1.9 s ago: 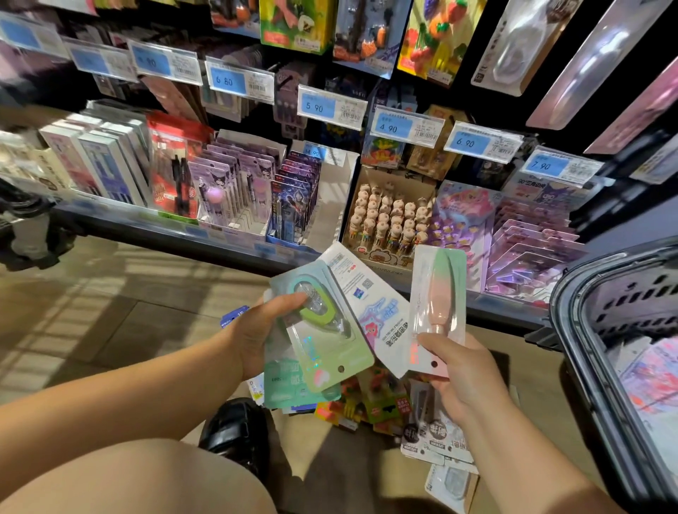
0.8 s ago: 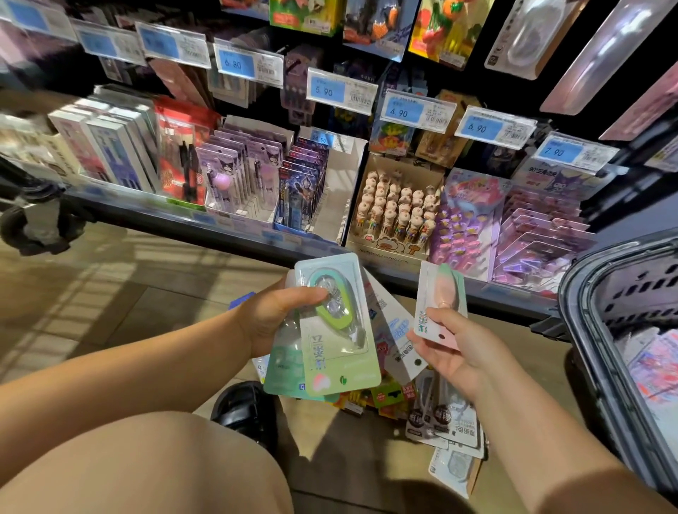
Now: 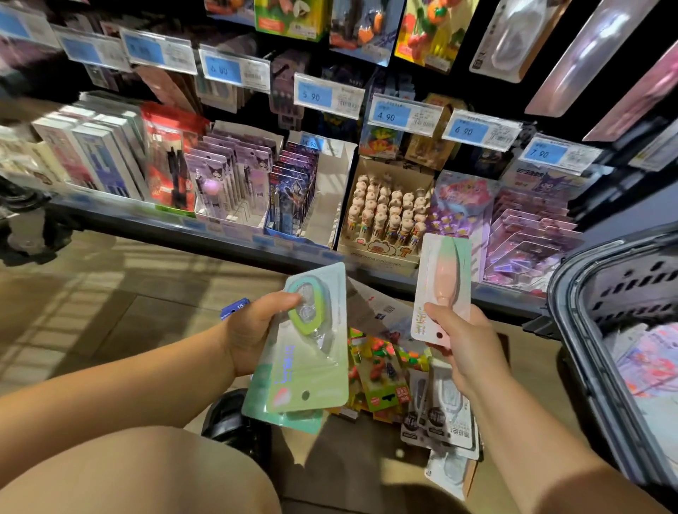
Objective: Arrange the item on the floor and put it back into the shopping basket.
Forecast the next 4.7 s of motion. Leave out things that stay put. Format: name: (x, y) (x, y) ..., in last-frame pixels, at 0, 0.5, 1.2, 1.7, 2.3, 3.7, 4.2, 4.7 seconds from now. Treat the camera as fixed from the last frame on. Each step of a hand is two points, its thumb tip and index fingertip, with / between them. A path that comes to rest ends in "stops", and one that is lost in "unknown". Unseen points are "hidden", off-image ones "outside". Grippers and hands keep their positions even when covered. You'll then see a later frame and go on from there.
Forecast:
teal triangular correction tape pack: (265, 387) (272, 387) (290, 374) (262, 366) (275, 365) (150, 329) (113, 345) (69, 365)
green oval correction tape pack: (309, 337) (327, 343) (335, 345) (296, 331) (310, 332) (208, 244) (154, 255) (123, 262)
pink and green pen-style correction tape pack: (442, 288) (456, 286) (398, 333) (335, 301) (374, 303) (255, 222) (203, 226) (175, 229)
left hand: (307, 317)/(336, 318) (319, 325)/(338, 325) (331, 325)/(334, 323) (304, 293)/(310, 302) (306, 315)/(316, 308) (113, 331)/(124, 330) unknown
right hand: (424, 306)/(435, 296) (431, 314)/(442, 308) (388, 367)/(388, 342) (339, 342)/(339, 314) (366, 330)/(370, 305) (289, 259)/(284, 250) (242, 265)/(249, 249) (232, 265)/(227, 254)

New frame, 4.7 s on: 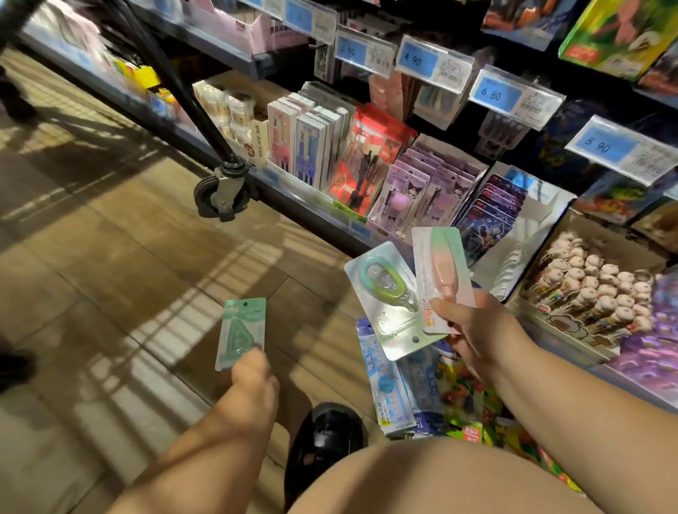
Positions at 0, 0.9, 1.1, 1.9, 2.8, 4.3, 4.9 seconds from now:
green oval correction tape pack: (390, 300) (355, 288) (314, 308) (307, 331) (364, 367) stops
pink and green pen-style correction tape pack: (443, 278) (408, 285) (357, 308) (339, 337) (389, 369) stops
pink compass pack: hidden hidden hidden hidden (621, 439) outside outside
left hand: (259, 343)/(263, 347) (387, 321)/(381, 305) (347, 331)/(339, 319) (307, 362)/(287, 352) (652, 418)/(613, 385) outside outside
right hand: (429, 305)/(426, 291) (410, 313)/(410, 304) (434, 321)/(441, 308) (477, 348)/(473, 345) outside outside outside

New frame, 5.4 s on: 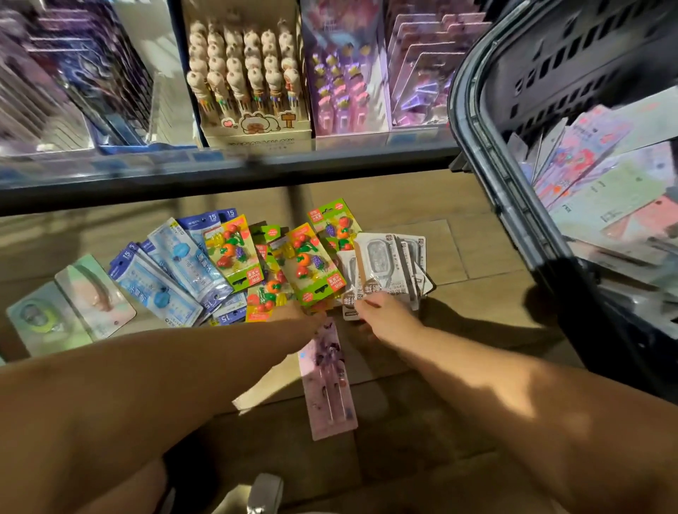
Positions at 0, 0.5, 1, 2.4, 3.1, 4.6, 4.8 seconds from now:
left hand: (326, 309)/(308, 314) (491, 146)/(449, 163) (528, 152)/(472, 83) (523, 157)/(469, 90) (523, 159)/(469, 91) outside outside
right hand: (354, 300)/(354, 309) (539, 68)/(529, 83) (644, 231)/(666, 229) (573, 283)/(624, 270) (595, 288)/(602, 254) outside outside

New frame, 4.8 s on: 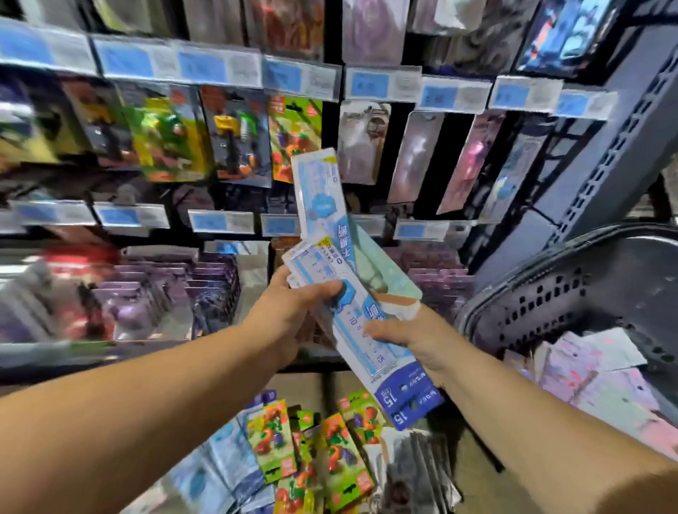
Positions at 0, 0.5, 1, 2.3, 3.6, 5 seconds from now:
bunch of blue ruler packs: (350, 313) (173, 392) (184, 431) (172, 449) (137, 485) (137, 485)
mint green pen-style correction tape pack: (379, 267) (231, 329) (236, 353) (224, 398) (201, 447) (114, 469)
white and brown correction tape pack: (396, 308) (234, 388) (230, 413) (232, 455) (220, 484) (332, 415)
left hand: (347, 292)/(330, 271) (163, 380)/(170, 363) (174, 399)/(170, 403) (153, 432)/(154, 432) (181, 478)/(180, 470) outside
right hand: (356, 336)/(346, 299) (252, 371)/(247, 358) (247, 393)/(254, 379) (244, 435)/(251, 424) (239, 450)/(241, 451) (348, 401)/(349, 402)

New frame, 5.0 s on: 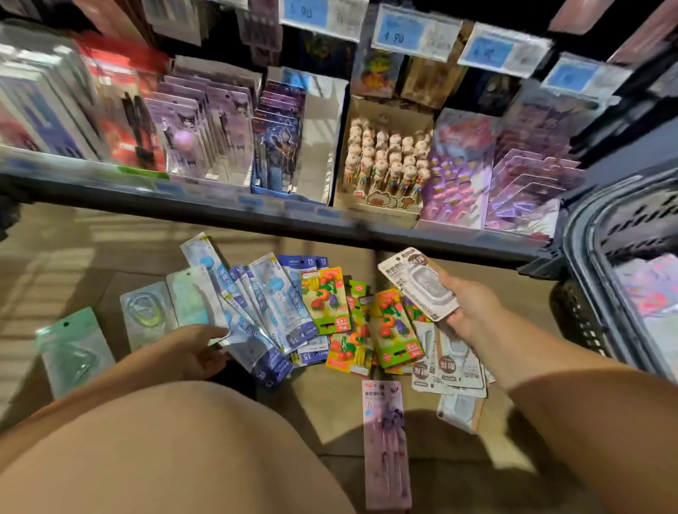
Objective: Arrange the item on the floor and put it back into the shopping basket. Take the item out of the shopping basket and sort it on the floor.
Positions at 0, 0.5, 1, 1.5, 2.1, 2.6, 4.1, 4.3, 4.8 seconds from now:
white and brown correction tape pack: (421, 284) (447, 304) (453, 338) (459, 343) (470, 363) stops
left hand: (228, 338)/(222, 341) (371, 301)/(367, 305) (439, 329)/(439, 330) (456, 326)/(432, 305) (552, 255)/(576, 262) (623, 287)/(580, 257) (617, 294)/(588, 264) stops
right hand: (429, 276)/(426, 279) (463, 305)/(457, 304) (459, 341)/(450, 345) (473, 334)/(474, 335) (594, 229)/(584, 233) (677, 318)/outside outside outside outside

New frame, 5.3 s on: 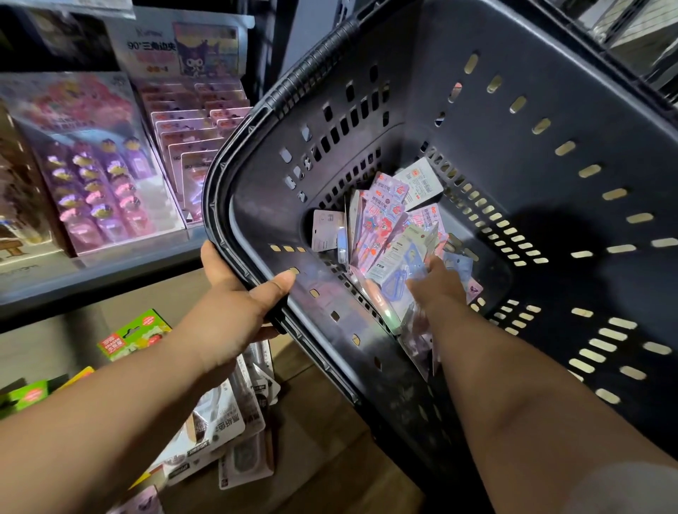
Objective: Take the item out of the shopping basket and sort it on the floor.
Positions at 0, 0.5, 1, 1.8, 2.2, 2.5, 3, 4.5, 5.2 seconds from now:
blue triangular correction tape pack: (402, 276) (400, 272) (401, 272) (406, 274) (418, 234) (396, 185) hidden hidden hidden
bunch of white stationery packs: hidden hidden hidden hidden (430, 279) (423, 257) (131, 282) hidden outside
left hand: (286, 273)/(251, 241) (288, 276)/(251, 242) (289, 274)/(250, 239) (286, 275)/(252, 242) (285, 274)/(242, 238) (293, 251)/(218, 206) unknown
right hand: (413, 280)/(424, 264) (422, 268)/(420, 222) (408, 273)/(434, 250) (429, 266)/(441, 264) (444, 239)/(458, 243) (433, 191)/(470, 198) (176, 41)/(237, 66) outside outside

